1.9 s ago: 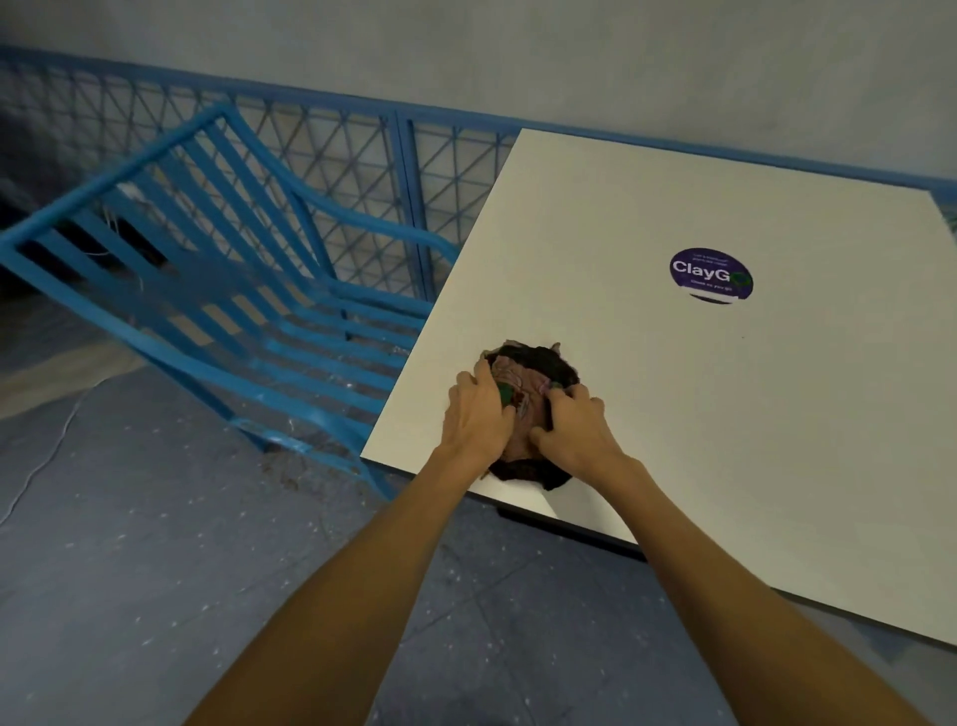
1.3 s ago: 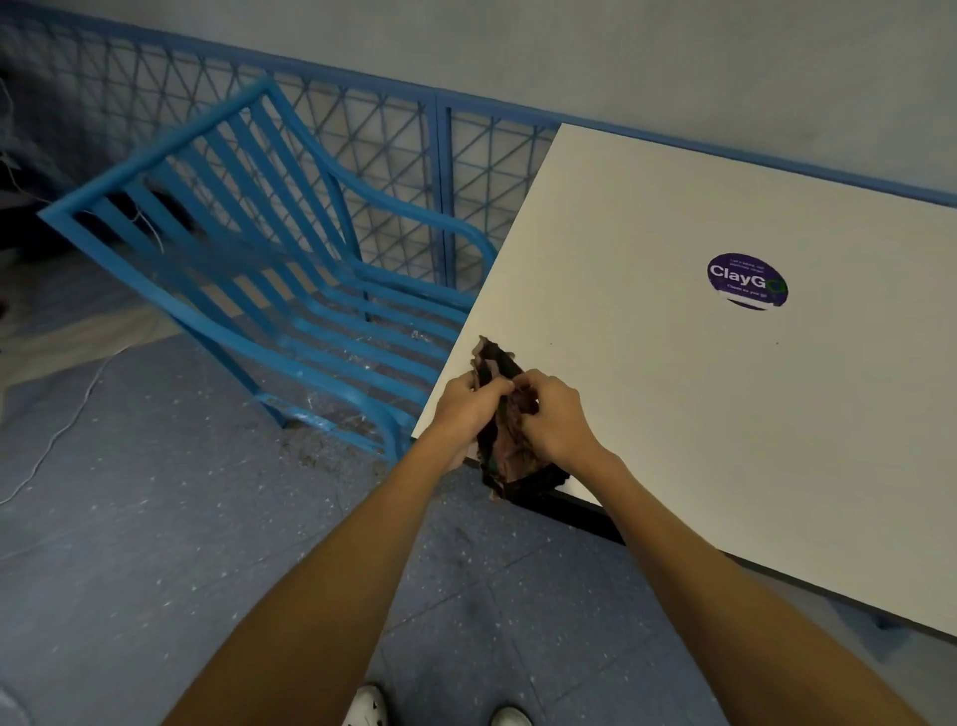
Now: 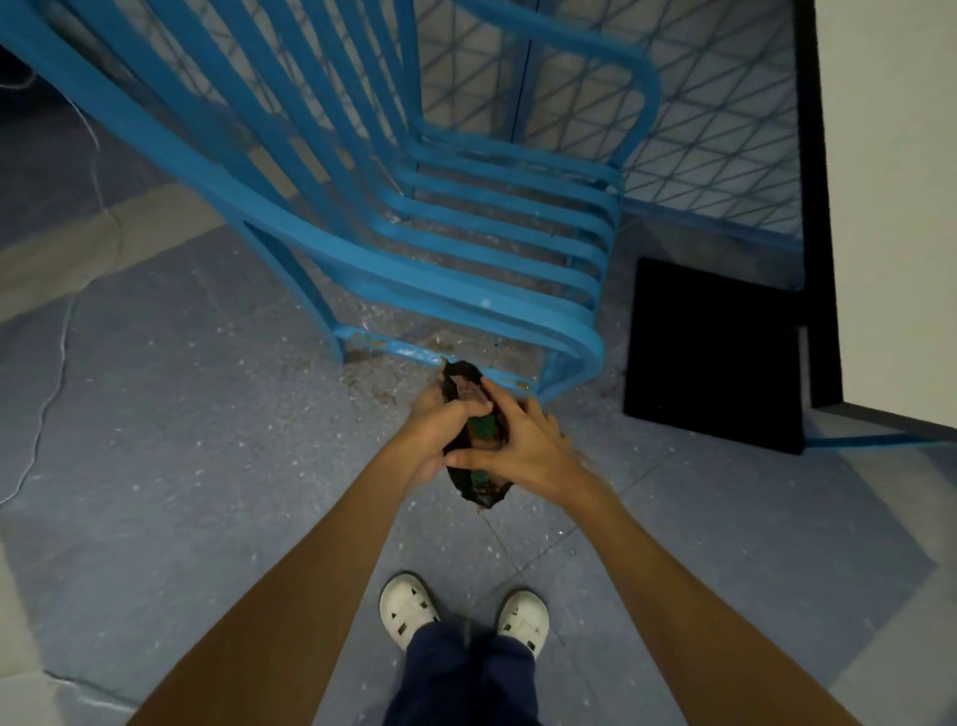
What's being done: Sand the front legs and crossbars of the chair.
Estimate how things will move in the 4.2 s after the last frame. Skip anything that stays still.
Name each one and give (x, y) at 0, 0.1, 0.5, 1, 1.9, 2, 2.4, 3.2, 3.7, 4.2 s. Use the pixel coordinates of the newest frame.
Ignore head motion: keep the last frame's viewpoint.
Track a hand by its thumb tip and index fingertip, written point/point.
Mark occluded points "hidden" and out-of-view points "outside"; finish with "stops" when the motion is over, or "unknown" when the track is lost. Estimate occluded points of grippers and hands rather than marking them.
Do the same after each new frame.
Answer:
crumpled brown and black sanding cloth: (476, 434) (484, 435) (519, 426) (519, 401) (518, 400) (518, 401) (523, 394) (517, 392) (517, 410) (512, 397)
left hand: (488, 406)/(486, 386) (495, 410)/(493, 389) (514, 397)/(516, 389) (514, 368)/(515, 367) (490, 386)/(490, 349) (484, 386)/(482, 346) (471, 377)/(464, 353) (460, 370)/(455, 355) (461, 368)/(456, 351) (461, 366)/(460, 347)
right hand: (444, 455)/(483, 368) (454, 454)/(487, 370) (509, 418)/(508, 375) (510, 395)/(517, 356) (514, 388)/(516, 355) (518, 391)/(521, 358) (523, 389)/(535, 361) (504, 365)/(513, 362) (511, 370)/(511, 372) (510, 357)/(508, 356)

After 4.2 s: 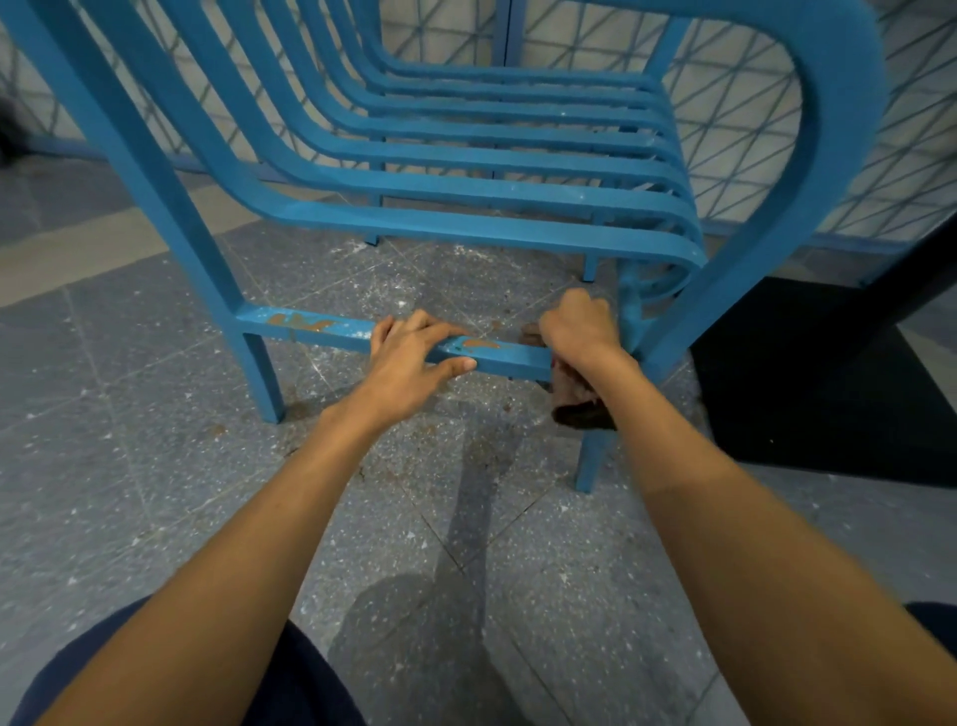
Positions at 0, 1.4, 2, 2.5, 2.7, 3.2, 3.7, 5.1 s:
crumpled brown and black sanding cloth: (576, 392) (568, 394) (559, 417) (576, 421) (558, 406) (534, 396) (528, 401) (468, 354)
left hand: (471, 348)/(466, 320) (468, 350)/(466, 322) (457, 355)/(459, 316) (410, 348)/(410, 317) (416, 347)/(410, 316) (414, 344)/(409, 319) (401, 342)/(406, 317) (379, 345)/(382, 306)
right hand: (561, 317)/(554, 326) (570, 369)/(545, 332) (555, 358)/(548, 330) (563, 347)/(545, 345) (534, 352)/(516, 340) (524, 365)/(499, 332) (517, 353)/(500, 330) (481, 385)/(445, 334)

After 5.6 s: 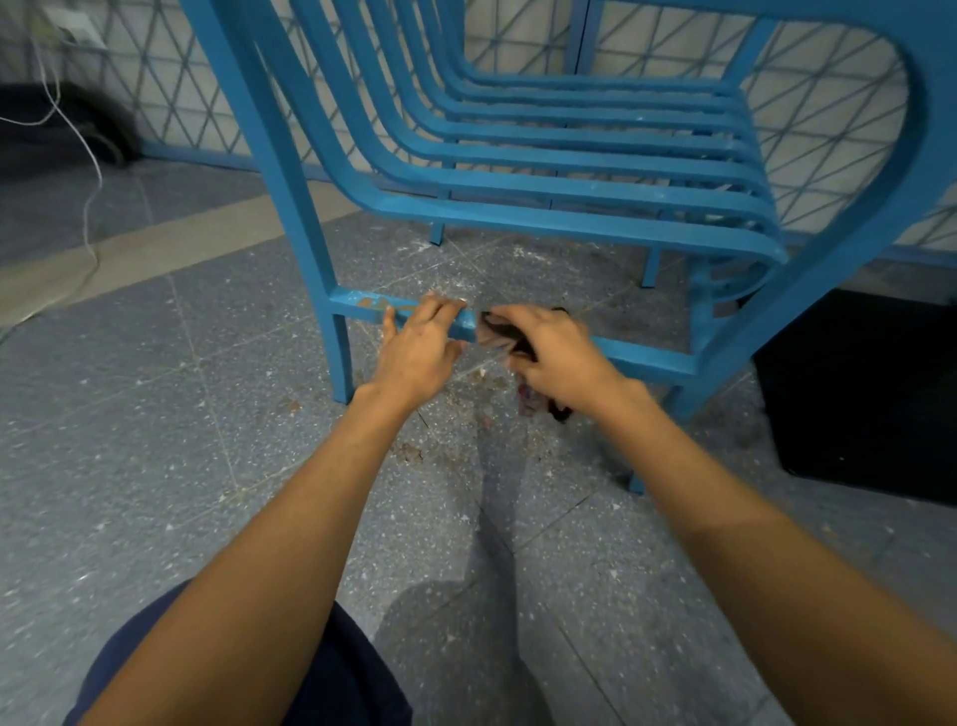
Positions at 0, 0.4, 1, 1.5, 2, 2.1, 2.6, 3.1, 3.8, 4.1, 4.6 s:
crumpled brown and black sanding cloth: (525, 356) (616, 369) (596, 356) (520, 344) (520, 347) (508, 343) (573, 366) (574, 364) (514, 348) (498, 374) (489, 354)
left hand: (462, 336)/(462, 294) (462, 348)/(460, 296) (456, 350)/(461, 297) (462, 361)/(462, 296) (463, 362)/(461, 296) (467, 364)/(462, 297) (461, 363)/(461, 297) (460, 367)/(461, 296) (400, 337)/(421, 281) (389, 333)/(409, 283) (548, 338)/(510, 319)
right hand: (506, 360)/(494, 310) (602, 389)/(608, 331) (626, 396)/(575, 339) (516, 377)/(507, 299) (529, 370)/(495, 305) (501, 381)/(486, 308) (597, 322)/(593, 311) (578, 366)/(579, 316) (514, 362)/(502, 317) (489, 324)/(506, 317) (572, 309)/(548, 286)

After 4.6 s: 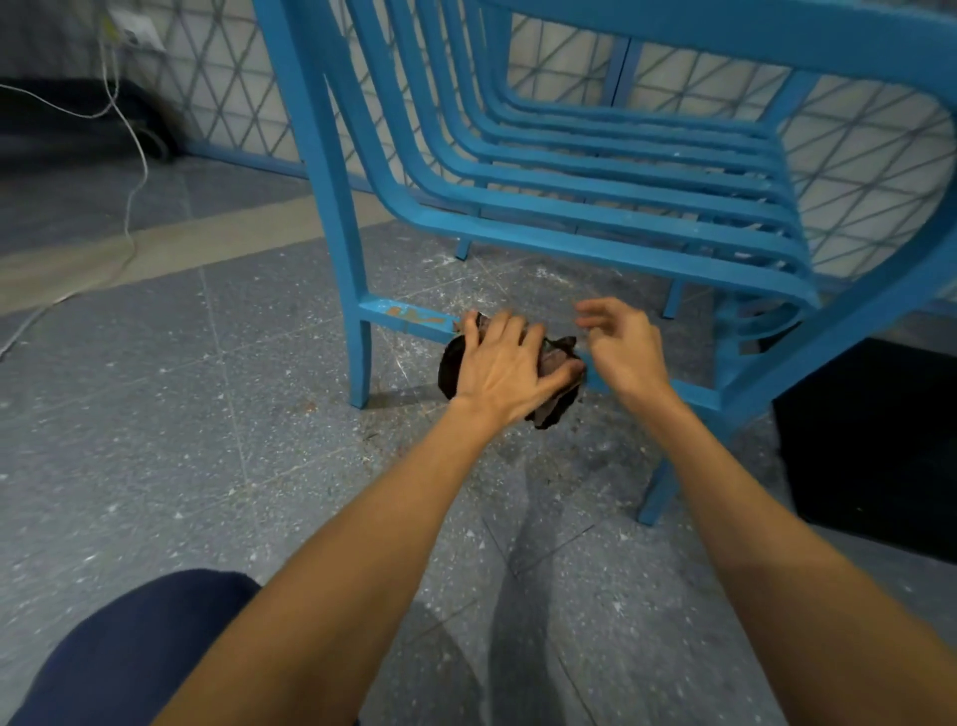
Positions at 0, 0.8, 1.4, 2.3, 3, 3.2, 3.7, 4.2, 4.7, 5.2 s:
crumpled brown and black sanding cloth: (511, 371) (494, 362) (492, 359) (512, 367) (538, 375) (522, 374) (481, 357) (437, 348) (408, 354) (409, 355)
left hand: (573, 361)/(533, 339) (517, 341)/(507, 331) (509, 336)/(504, 324) (555, 370)/(541, 338) (575, 348)/(557, 350) (549, 349)/(540, 342) (503, 330)/(499, 329) (467, 315)/(460, 322) (440, 300)/(420, 320) (426, 298)/(421, 303)
right hand: (598, 334)/(576, 310) (557, 363)/(561, 340) (560, 367)/(559, 339) (632, 349)/(606, 330) (629, 352)/(601, 339) (602, 341)/(579, 333) (539, 332)/(520, 337) (507, 348)/(513, 323) (511, 349)/(519, 323) (509, 355)/(518, 330)

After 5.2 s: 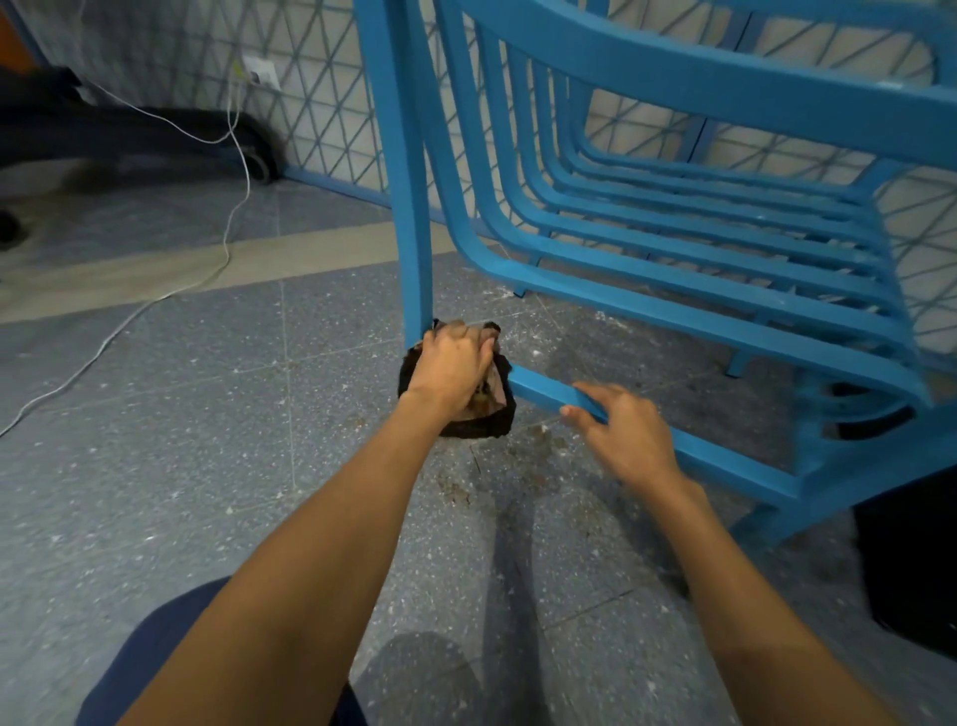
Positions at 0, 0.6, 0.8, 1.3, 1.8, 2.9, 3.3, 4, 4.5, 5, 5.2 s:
crumpled brown and black sanding cloth: (464, 389) (478, 383) (474, 355) (444, 366) (441, 370) (463, 360) (517, 399) (564, 420) (577, 431) (682, 449) (680, 447)
left hand: (487, 336)/(480, 340) (450, 288)/(468, 330) (367, 309)/(382, 317) (385, 355)/(411, 312) (387, 356)/(412, 313) (392, 360)/(408, 314) (402, 348)/(403, 324) (502, 353)/(516, 348) (563, 368)/(584, 358) (622, 432)/(635, 393) (614, 427)/(631, 401)
right hand: (564, 404)/(575, 378) (476, 356)/(493, 309) (504, 307)/(518, 296) (419, 339)/(453, 318) (424, 333)/(448, 329) (454, 372)/(472, 322) (507, 390)/(520, 345) (557, 414)/(565, 368) (569, 423)/(593, 386) (702, 491)/(681, 418) (703, 491)/(678, 419)

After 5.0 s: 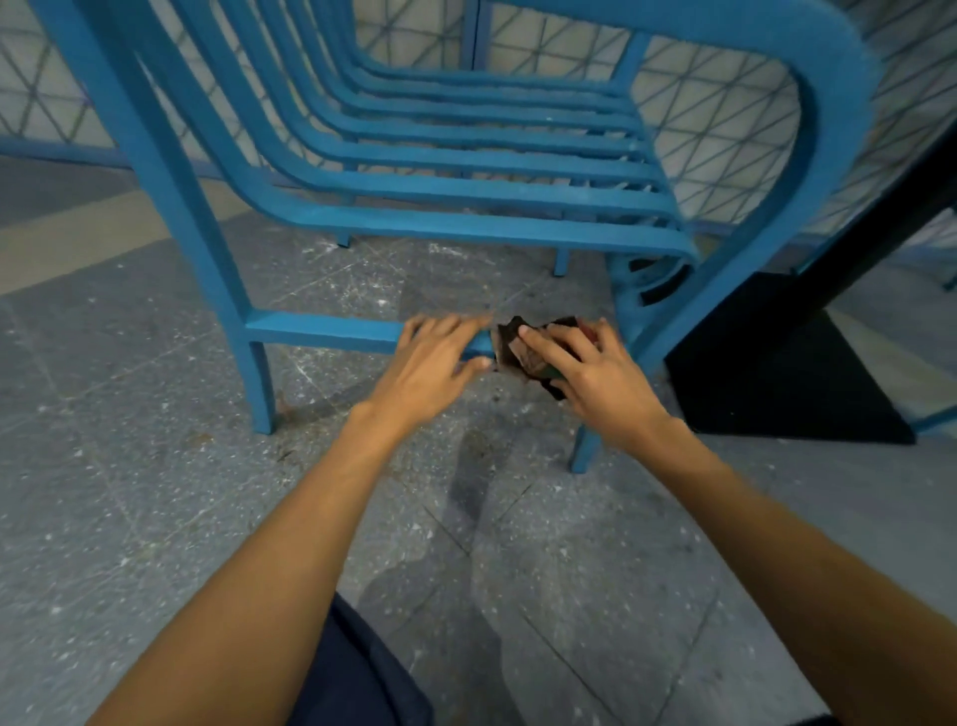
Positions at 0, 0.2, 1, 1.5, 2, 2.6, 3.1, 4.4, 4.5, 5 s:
crumpled brown and black sanding cloth: (538, 353) (536, 352) (663, 422) (609, 399) (590, 383) (592, 379) (579, 416) (587, 472) (600, 469) (524, 423)
left hand: (485, 355)/(487, 315) (477, 353)/(485, 324) (575, 342)/(577, 312) (599, 343)/(585, 311) (598, 344)/(586, 313) (601, 343)/(587, 318) (605, 345)/(583, 319) (560, 396)/(569, 376) (576, 438)/(566, 424) (545, 425)/(542, 419)
right hand: (563, 384)/(530, 326) (563, 384)/(529, 327) (683, 411)/(709, 376) (613, 379)/(616, 362) (598, 364)/(621, 348) (601, 350)/(625, 333) (576, 387)/(596, 374) (579, 441)/(587, 442) (577, 432)/(582, 433) (618, 397)/(597, 407)

